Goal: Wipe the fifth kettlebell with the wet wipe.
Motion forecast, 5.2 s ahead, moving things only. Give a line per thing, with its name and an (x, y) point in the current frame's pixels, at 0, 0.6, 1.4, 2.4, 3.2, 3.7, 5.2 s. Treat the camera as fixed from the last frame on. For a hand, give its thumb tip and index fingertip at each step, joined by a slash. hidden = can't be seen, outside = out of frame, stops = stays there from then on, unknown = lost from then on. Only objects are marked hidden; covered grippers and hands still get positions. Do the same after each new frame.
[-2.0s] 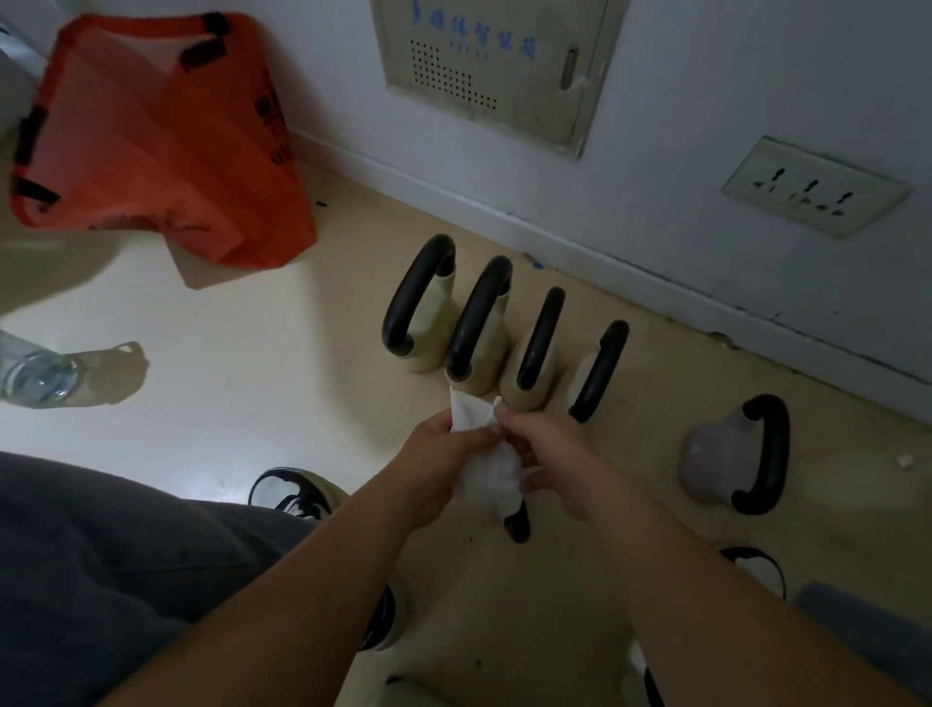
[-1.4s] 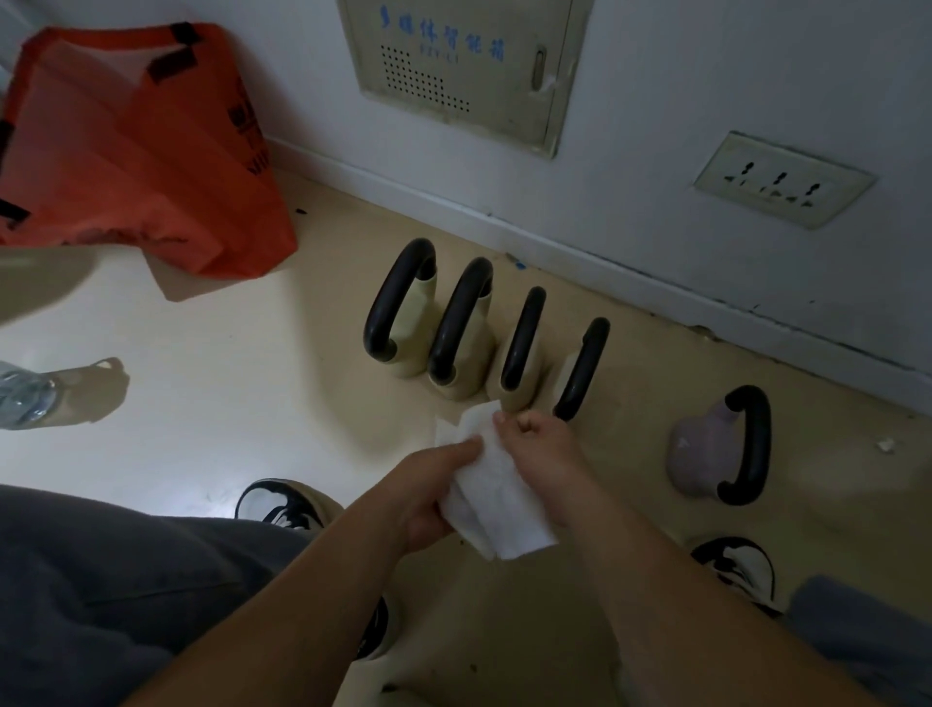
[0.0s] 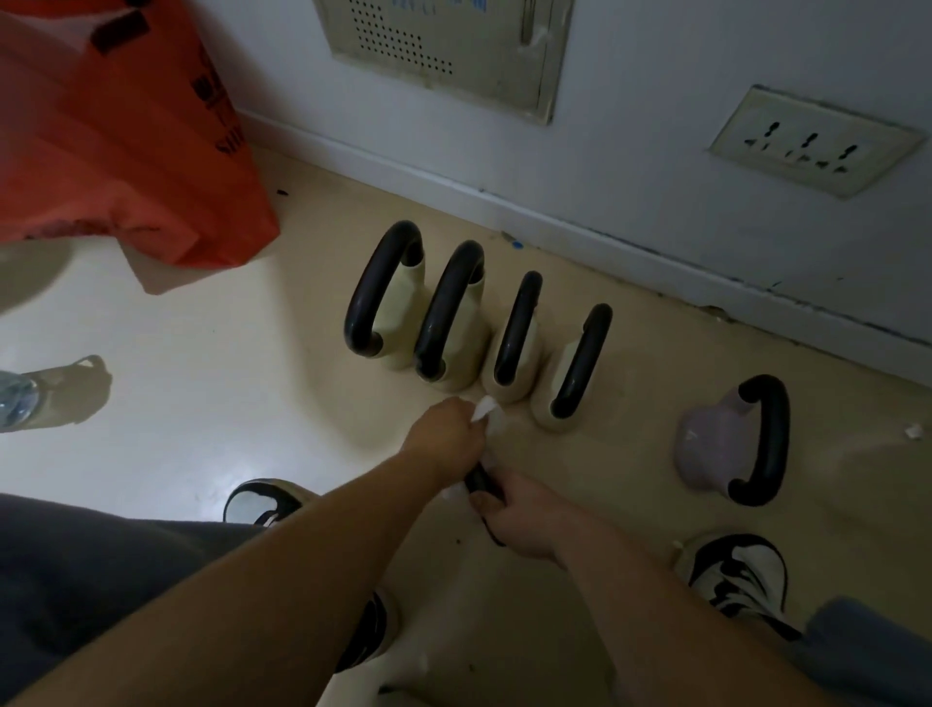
white wet wipe: (482, 410) (503, 486) (483, 425) (500, 477) (492, 448) (485, 450) (440, 425)
purple kettlebell with black handle: (479, 490) (482, 495) (486, 502) (512, 492) (476, 484) (473, 481) hidden
left hand: (487, 402)/(474, 425) (499, 493)/(490, 492) (486, 420)/(476, 426) (500, 479)/(503, 433) (447, 409)/(479, 432) (448, 405)/(469, 417) (510, 488)/(476, 477)
right hand: (472, 490)/(465, 463) (486, 511)/(466, 502) (477, 491)/(468, 490) (483, 510)/(458, 488) (469, 489)/(482, 514) (474, 491)/(484, 478) (481, 528)/(468, 499)

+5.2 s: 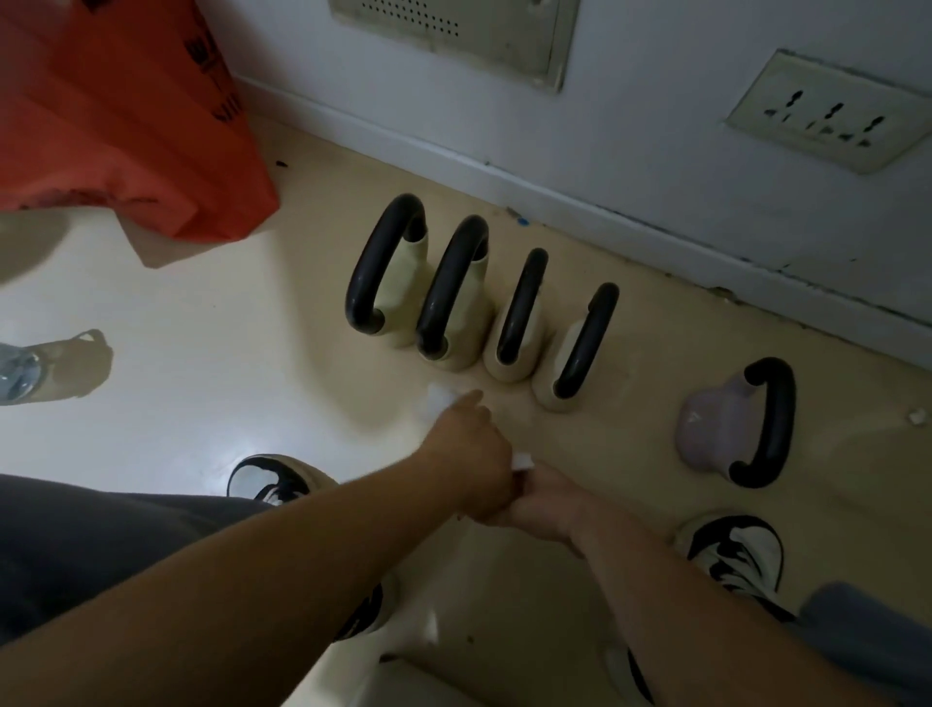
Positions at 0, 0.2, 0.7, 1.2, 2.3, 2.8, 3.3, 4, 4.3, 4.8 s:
white wet wipe: (441, 404) (494, 436) (458, 405) (426, 505) (437, 464) (448, 474) (474, 544) (494, 430) (529, 450) (590, 435)
purple kettlebell with black handle: hidden (485, 506) (472, 538) (457, 574) (402, 505) (416, 502) (416, 521) stops
left hand: (511, 466)/(477, 456) (490, 447)/(474, 437) (489, 505)/(480, 495) (430, 507)/(431, 530) (456, 443)/(495, 447) (460, 462)/(492, 458) (470, 533)/(479, 547) (454, 420)/(474, 427) (518, 459)/(517, 438) (431, 448)/(439, 433)
right hand: (481, 505)/(469, 476) (481, 506)/(482, 476) (536, 440)/(516, 456) (472, 437)/(476, 457) (461, 440)/(471, 445) (463, 439)/(471, 459) (464, 438)/(465, 446) (511, 402)/(499, 433) (525, 435)/(502, 441) (593, 443)/(589, 471)

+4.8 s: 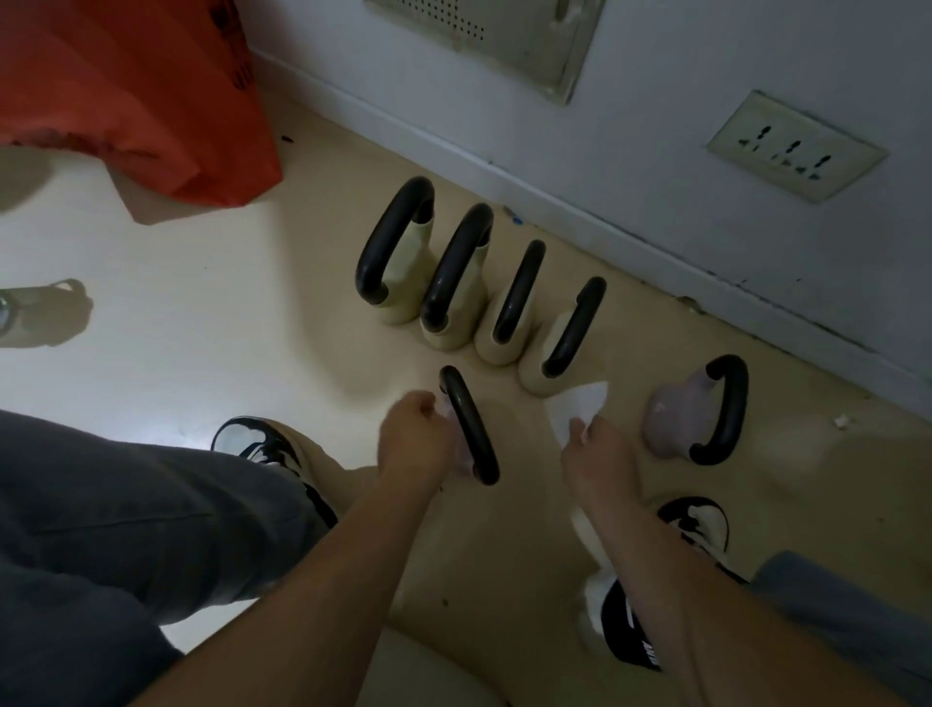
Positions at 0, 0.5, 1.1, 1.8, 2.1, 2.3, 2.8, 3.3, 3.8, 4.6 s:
white wet wipe: (575, 408) (498, 438) (508, 448) (451, 417) (462, 441) (324, 373) (441, 432) (447, 419) (442, 391) (509, 413)
purple kettlebell with black handle: (466, 427) (458, 402) (464, 423) (419, 517) (419, 517) (419, 517) (452, 415) (462, 399) (473, 396) (516, 427)
left hand: (431, 410)/(437, 398) (483, 450)/(479, 423) (454, 474)/(464, 433) (413, 347)/(457, 367) (437, 384)/(467, 395) (331, 368)/(337, 377) (471, 423)/(487, 429) (465, 419)/(487, 422) (471, 399)/(481, 407) (515, 420)/(488, 388)
right hand: (578, 415)/(572, 441) (487, 436)/(476, 437) (496, 438)/(460, 463) (458, 352)/(439, 376) (444, 354)/(442, 378) (487, 370)/(484, 389) (459, 415)/(450, 417) (452, 420)/(449, 421) (480, 396)/(472, 423) (489, 446)/(478, 452)

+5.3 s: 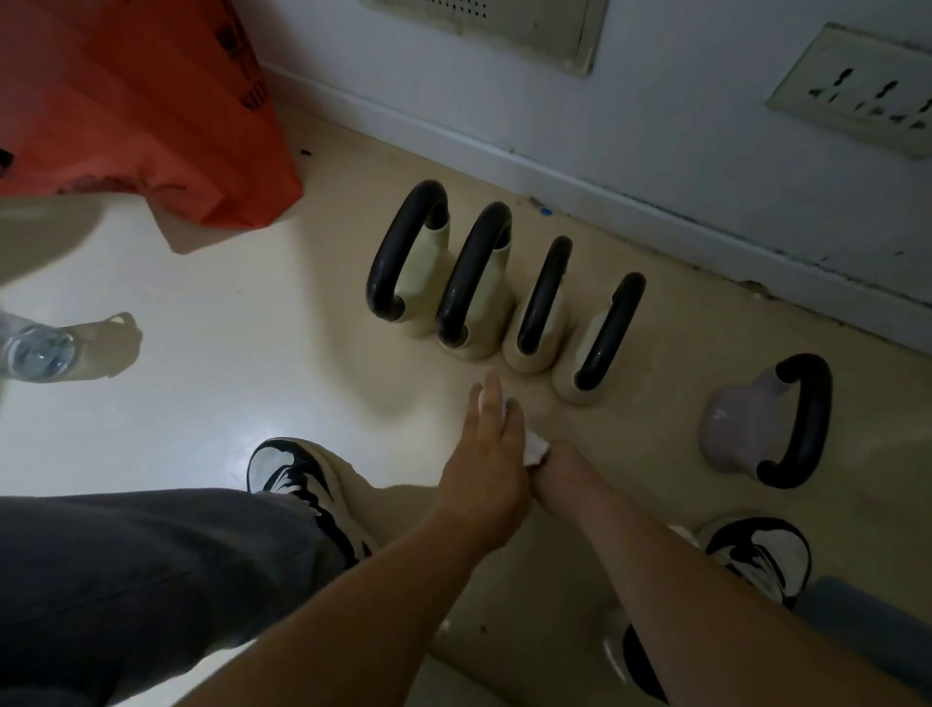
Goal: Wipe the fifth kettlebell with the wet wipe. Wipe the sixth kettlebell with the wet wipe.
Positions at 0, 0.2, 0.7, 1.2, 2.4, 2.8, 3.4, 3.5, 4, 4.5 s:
white wet wipe: (532, 445) (520, 450) (492, 547) (468, 486) (587, 478) (618, 403) (668, 283) (679, 343) (607, 460) (450, 511)
purple kettlebell with black handle: (535, 481) (534, 487) (494, 460) (494, 460) (572, 448) (673, 426) (659, 371) stops
purple kettlebell with black handle: (765, 421) (765, 421) (765, 421) (765, 421) (765, 421) (765, 421) (765, 421) (778, 384) (712, 446) (549, 516)
left hand: (518, 458)/(509, 393) (505, 486)/(502, 415) (505, 627)/(502, 545) (475, 497)/(502, 503) (563, 440)/(575, 469) unknown
right hand: (513, 457)/(503, 460) (515, 468)/(504, 466) (529, 475)/(520, 483) (510, 463)/(499, 481) (600, 435)/(555, 449) (694, 387)/(665, 390) (793, 363)/(772, 358) (810, 358)/(834, 357) (698, 448)/(742, 417) (517, 505)/(526, 515)

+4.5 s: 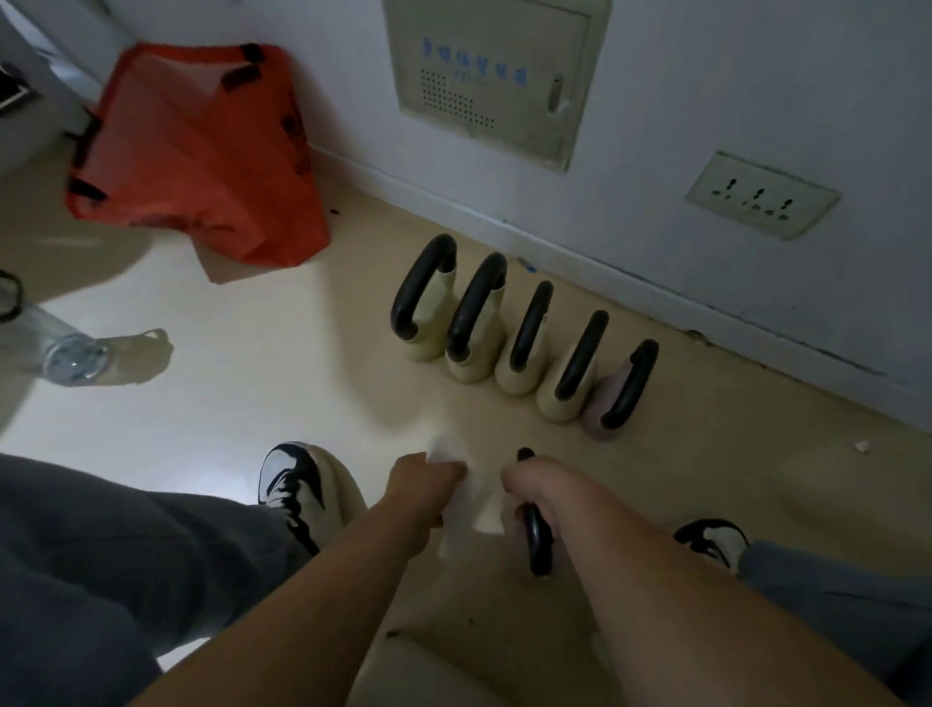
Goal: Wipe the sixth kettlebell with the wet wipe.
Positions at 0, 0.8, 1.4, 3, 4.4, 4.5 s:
white wet wipe: (454, 481) (458, 376) (499, 430) (480, 423) (484, 404) (490, 412)
purple kettlebell with black handle: (532, 518) (490, 504) (498, 521) hidden (481, 502) (489, 518)
left hand: (465, 467)/(453, 470) (479, 403)/(482, 381) (501, 429)/(497, 443) (504, 443)/(500, 423) (479, 403)/(483, 416) (483, 408)/(490, 413)
right hand: (508, 481)/(515, 497) (472, 474)/(473, 466) (476, 486)/(482, 485) (502, 467)/(499, 464) (471, 481)/(465, 465) (485, 485)/(472, 481)

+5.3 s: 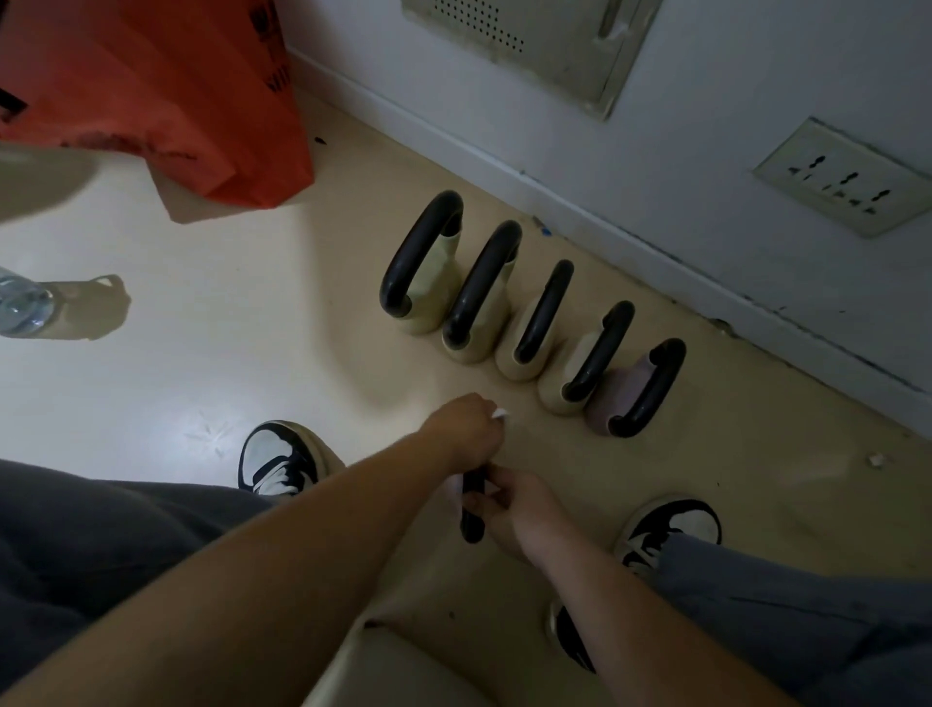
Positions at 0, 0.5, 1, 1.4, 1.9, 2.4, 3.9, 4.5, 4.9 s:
white wet wipe: (499, 415) (504, 447) (494, 441) (406, 421) (496, 454) (489, 486) (479, 434) (461, 455) (466, 443)
purple kettlebell with black handle: (470, 499) (473, 518) (475, 514) (468, 477) (477, 475) (469, 474) (494, 458) stops
left hand: (497, 411)/(489, 421) (508, 448)/(488, 456) (496, 440)/(493, 445) (403, 416)/(416, 417) (464, 430)/(477, 445) (453, 464)/(471, 454) (470, 431)/(474, 453) (448, 479)/(448, 425) (460, 440)/(463, 460)
right hand: (466, 491)/(458, 480) (476, 497)/(474, 502) (474, 496)/(473, 522) (478, 477)/(478, 491) (492, 454)/(478, 475) (507, 458)/(493, 483) (492, 465)/(495, 421) (501, 464)/(508, 472) (504, 459)/(511, 473)

